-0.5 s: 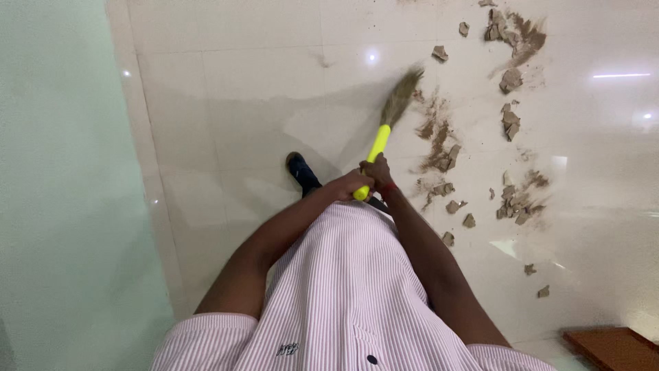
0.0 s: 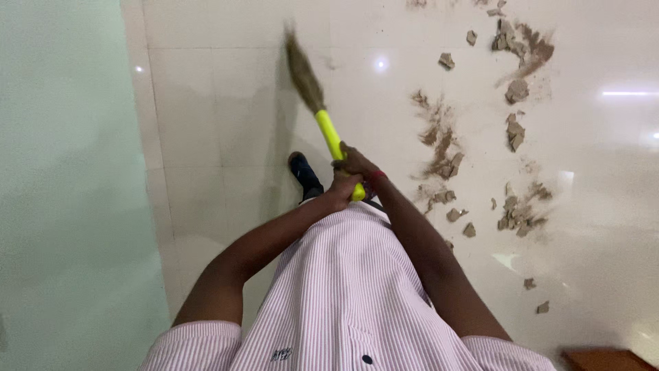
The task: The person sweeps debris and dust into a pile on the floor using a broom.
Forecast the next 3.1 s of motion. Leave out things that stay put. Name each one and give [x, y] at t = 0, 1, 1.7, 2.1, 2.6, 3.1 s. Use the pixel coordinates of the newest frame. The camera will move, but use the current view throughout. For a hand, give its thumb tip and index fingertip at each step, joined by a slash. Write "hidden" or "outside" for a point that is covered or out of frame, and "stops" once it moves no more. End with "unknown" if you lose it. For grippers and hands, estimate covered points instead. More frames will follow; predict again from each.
grass broom with neon yellow handle: [321, 113] [368, 144] [351, 111] [310, 133] [377, 140] [352, 118]
left hand: [365, 177]/[363, 169] [382, 183]/[383, 184] [374, 178]/[365, 165] [356, 176]/[355, 171] [376, 183]/[379, 184] [372, 181]/[369, 175]
right hand: [332, 164]/[339, 152] [363, 178]/[360, 174] [350, 161]/[360, 150] [325, 169]/[329, 154] [358, 177]/[357, 173] [348, 163]/[359, 154]

